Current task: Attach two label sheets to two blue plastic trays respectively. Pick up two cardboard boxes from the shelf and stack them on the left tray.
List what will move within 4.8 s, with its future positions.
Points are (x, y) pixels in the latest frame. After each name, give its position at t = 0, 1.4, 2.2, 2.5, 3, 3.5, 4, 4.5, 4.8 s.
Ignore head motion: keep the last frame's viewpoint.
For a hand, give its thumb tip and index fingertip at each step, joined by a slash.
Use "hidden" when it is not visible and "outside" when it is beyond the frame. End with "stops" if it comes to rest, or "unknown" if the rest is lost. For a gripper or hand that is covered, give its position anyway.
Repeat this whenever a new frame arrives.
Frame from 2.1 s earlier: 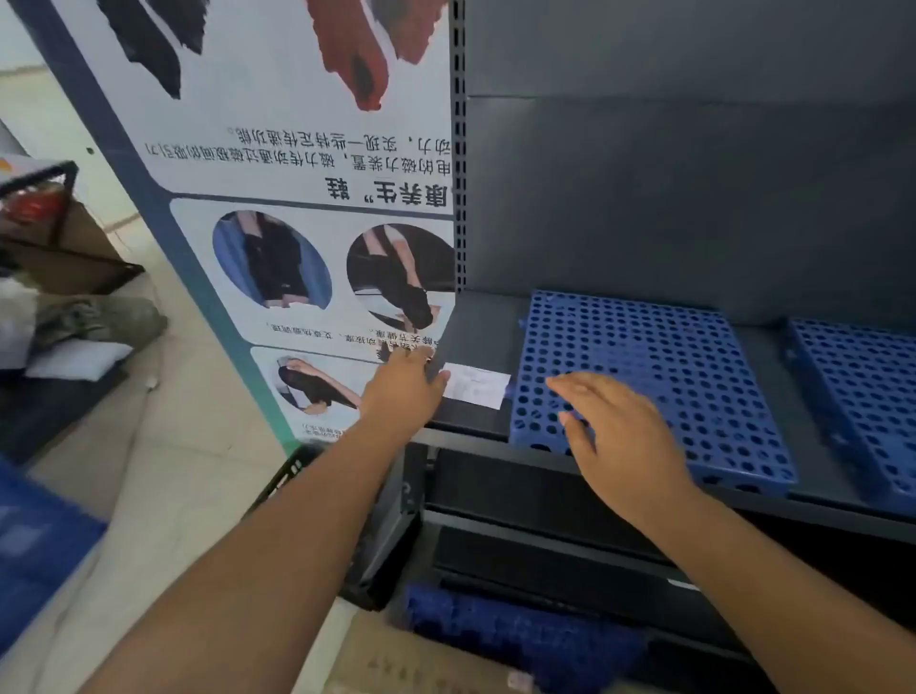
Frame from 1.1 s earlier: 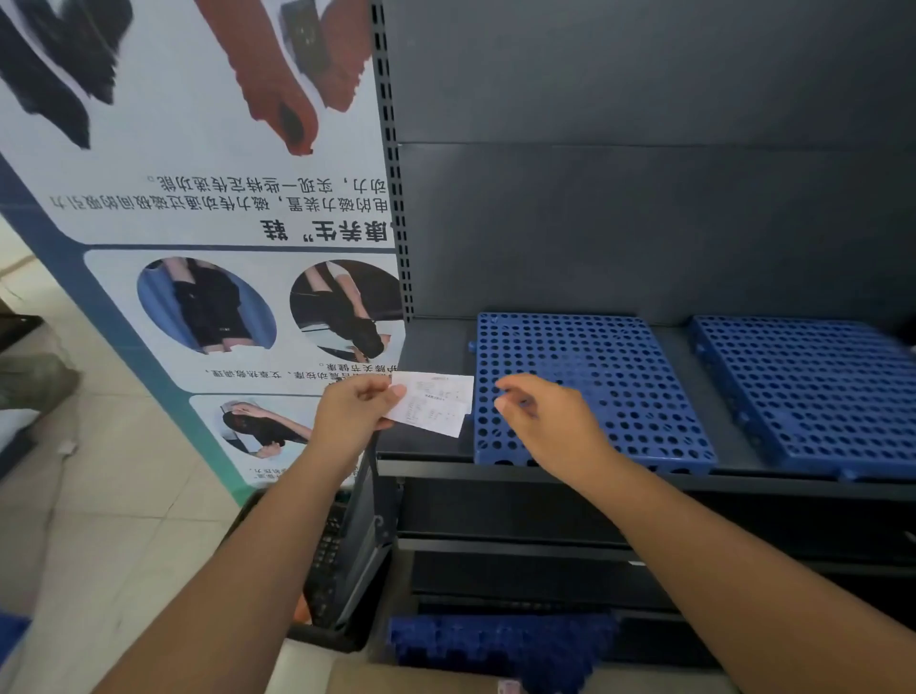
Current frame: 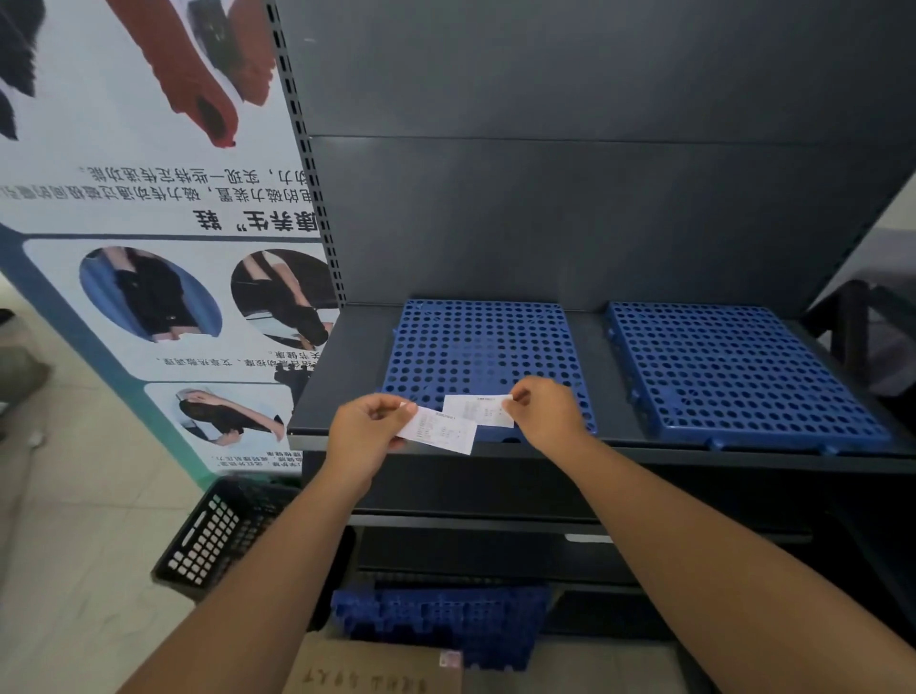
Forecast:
white paper label sheet: (438, 429) (702, 409) (787, 420) (776, 417) stops
left hand: (410, 406)/(411, 408) (648, 395)/(650, 396) (667, 427)/(665, 426) (677, 432)/(673, 434) (763, 436)/(761, 431) outside outside outside outside
right hand: (509, 399)/(512, 403) (746, 409)/(750, 415) (828, 425)/(845, 438) (816, 420)/(820, 432) (868, 417)/(871, 426) outside outside outside outside

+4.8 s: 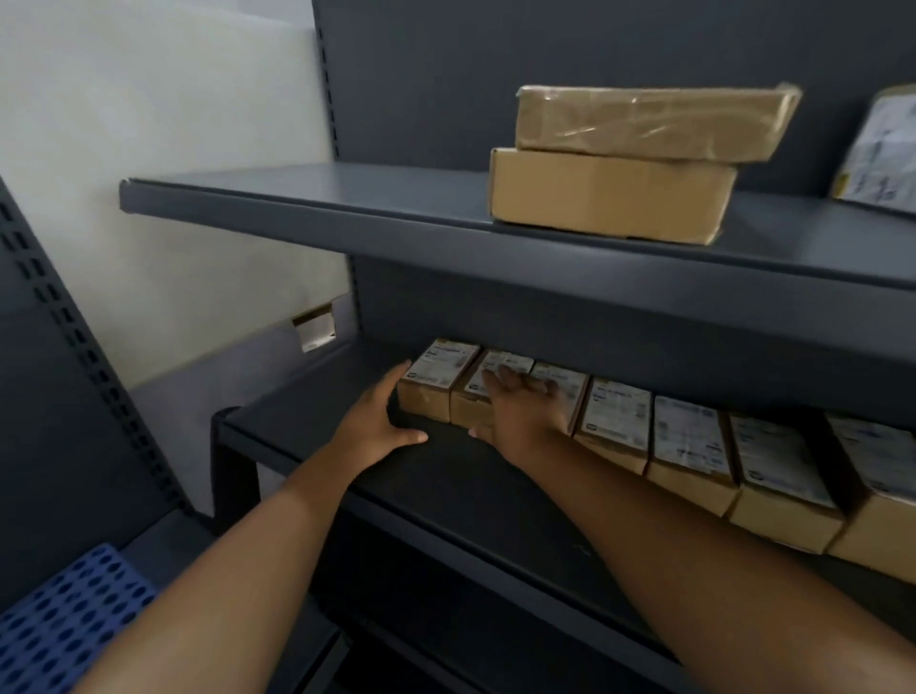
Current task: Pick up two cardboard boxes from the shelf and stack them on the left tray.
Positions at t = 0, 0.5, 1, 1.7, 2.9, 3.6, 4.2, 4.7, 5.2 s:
small labeled cardboard box: (437, 378) (425, 373) (274, 374) hidden hidden hidden hidden hidden hidden
small labeled cardboard box: (488, 386) (482, 386) (377, 367) outside hidden hidden hidden hidden hidden
small labeled cardboard box: (558, 391) (558, 391) (558, 391) (558, 391) (558, 391) (558, 391) (558, 391) (558, 391) (526, 401)
left hand: (428, 438)/(409, 359) (414, 409)/(413, 369) (263, 433)/(247, 379) unknown
right hand: (471, 427)/(488, 365) (476, 423)/(478, 372) (377, 419)/(369, 356) outside unknown

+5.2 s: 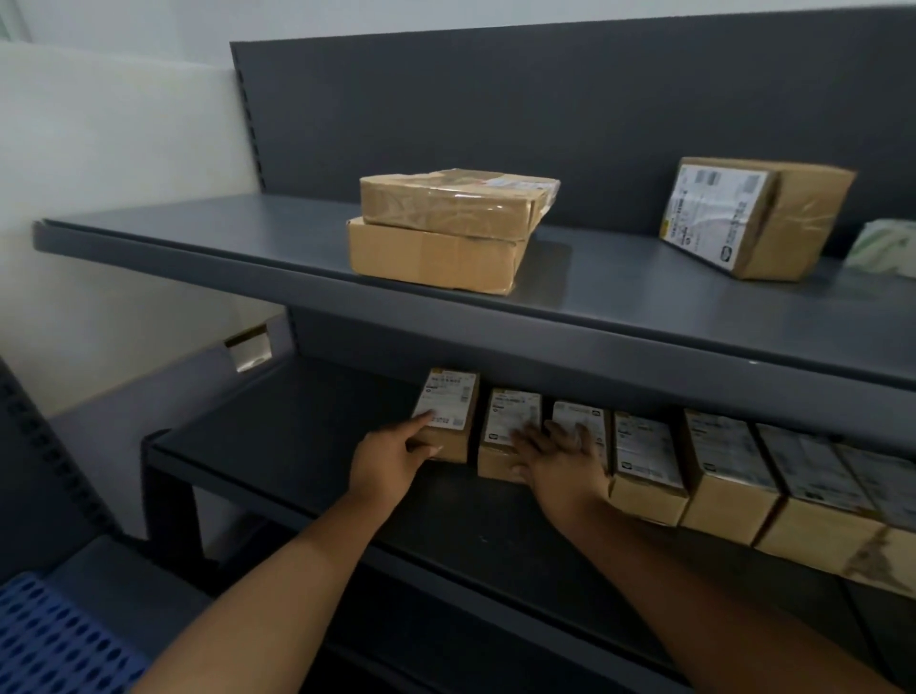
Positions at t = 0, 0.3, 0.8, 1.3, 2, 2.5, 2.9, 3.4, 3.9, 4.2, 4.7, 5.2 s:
small labeled cardboard box: (444, 412) (393, 425) (183, 504) outside hidden hidden hidden hidden hidden hidden hidden hidden
small labeled cardboard box: (508, 432) (478, 441) (331, 463) outside hidden hidden hidden hidden hidden hidden hidden hidden
small labeled cardboard box: (580, 429) (580, 429) (580, 429) (580, 429) (580, 429) (580, 429) (580, 429) (580, 429) (580, 429) (580, 429) (576, 448) (444, 438)
small labeled cardboard box: (647, 467) (647, 467) (647, 467) (647, 467) (647, 467) (647, 467) (647, 467) (647, 467) (647, 467) (647, 467) (641, 449) (530, 423)
left hand: (434, 450)/(432, 409) (374, 472)/(374, 426) (112, 618)/(104, 548) unknown
right hand: (518, 464)/(514, 423) (499, 481)/(482, 440) (334, 510)/(329, 463) outside unknown

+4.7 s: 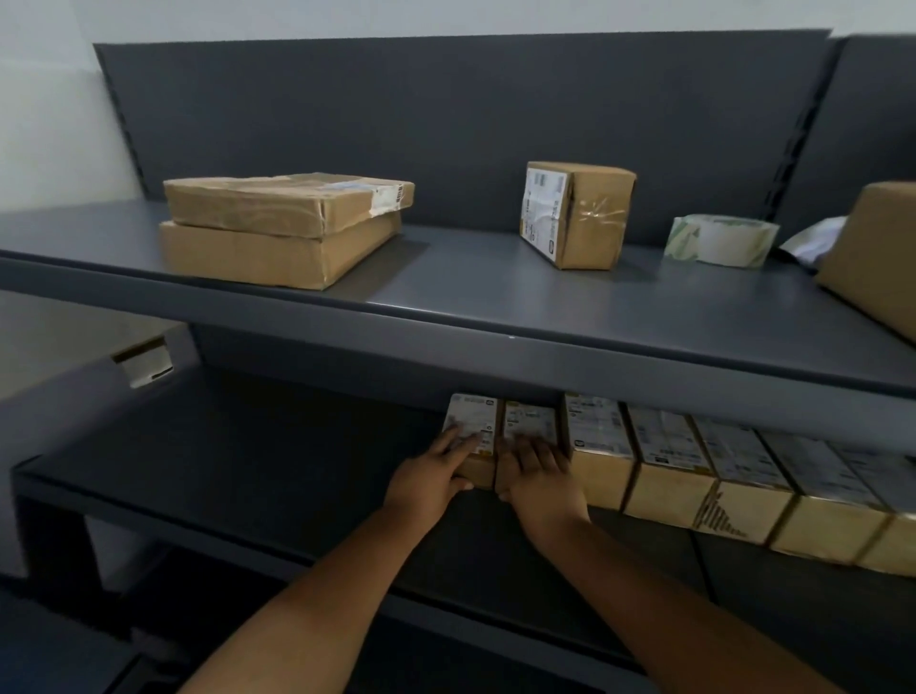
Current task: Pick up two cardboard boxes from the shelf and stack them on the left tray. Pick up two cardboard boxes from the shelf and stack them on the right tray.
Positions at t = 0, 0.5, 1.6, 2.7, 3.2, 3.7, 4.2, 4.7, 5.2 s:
small labeled cardboard box: (469, 436) (323, 435) hidden hidden hidden hidden hidden hidden hidden
small labeled cardboard box: (528, 432) (419, 414) hidden hidden hidden hidden hidden hidden hidden
left hand: (468, 479)/(476, 427) (324, 501)/(326, 436) unknown
right hand: (505, 485)/(506, 433) (390, 487)/(385, 422) unknown

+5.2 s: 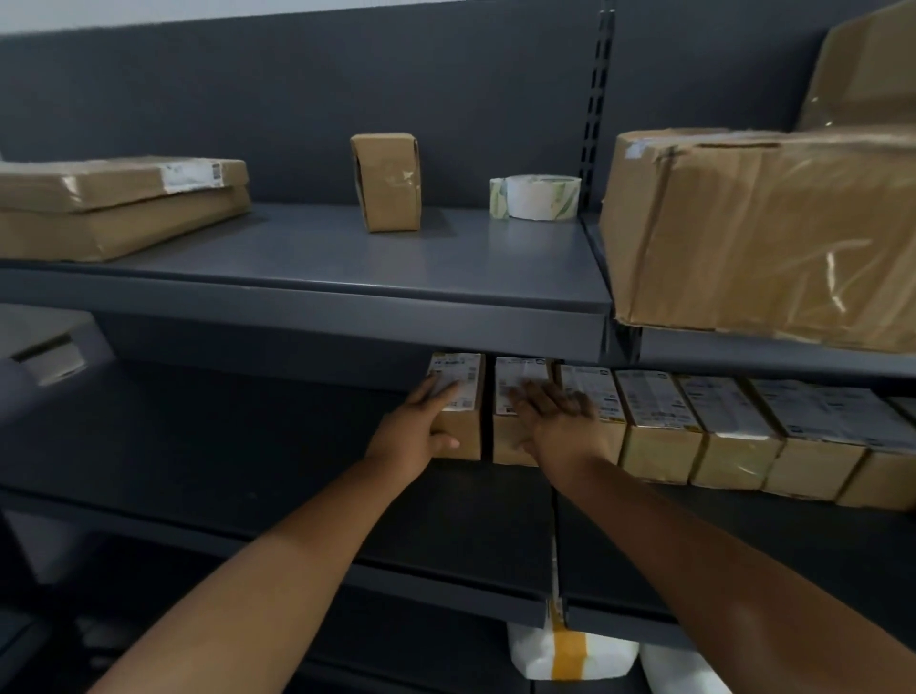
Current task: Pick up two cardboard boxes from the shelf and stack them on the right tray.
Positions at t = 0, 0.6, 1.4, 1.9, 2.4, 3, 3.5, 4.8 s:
tall labeled cardboard box: (455, 403) (69, 485) outside outside outside outside stops
tall labeled cardboard box: (520, 408) (272, 435) outside outside outside outside stops
tall labeled cardboard box: (594, 405) (594, 405) (594, 405) (594, 405) (594, 405) (594, 405) (594, 405) (580, 418)
left hand: (454, 441)/(456, 378) (94, 548)/(54, 463) outside outside outside outside (176, 555)/(150, 470) (582, 441)/(590, 387)
right hand: (523, 444)/(512, 381) (239, 487)/(210, 417) outside outside outside outside (260, 513)/(270, 437) (657, 446)/(650, 388)

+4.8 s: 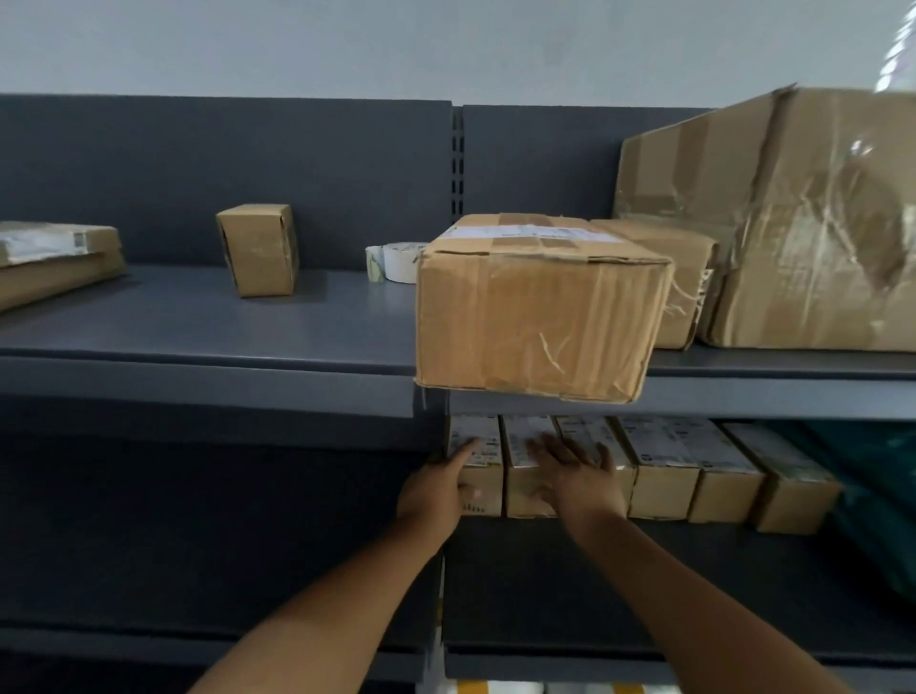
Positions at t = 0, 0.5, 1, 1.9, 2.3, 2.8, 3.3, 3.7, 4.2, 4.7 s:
tall labeled cardboard box: (475, 462) (251, 488) outside hidden hidden hidden hidden hidden hidden hidden
tall labeled cardboard box: (530, 464) (366, 470) outside outside outside outside outside outside hidden hidden
left hand: (472, 486)/(477, 432) (272, 523)/(268, 457) outside unknown
right hand: (539, 485)/(529, 431) (399, 498)/(390, 439) outside outside outside outside outside outside (346, 624)/(370, 532) (644, 537)/(656, 469)

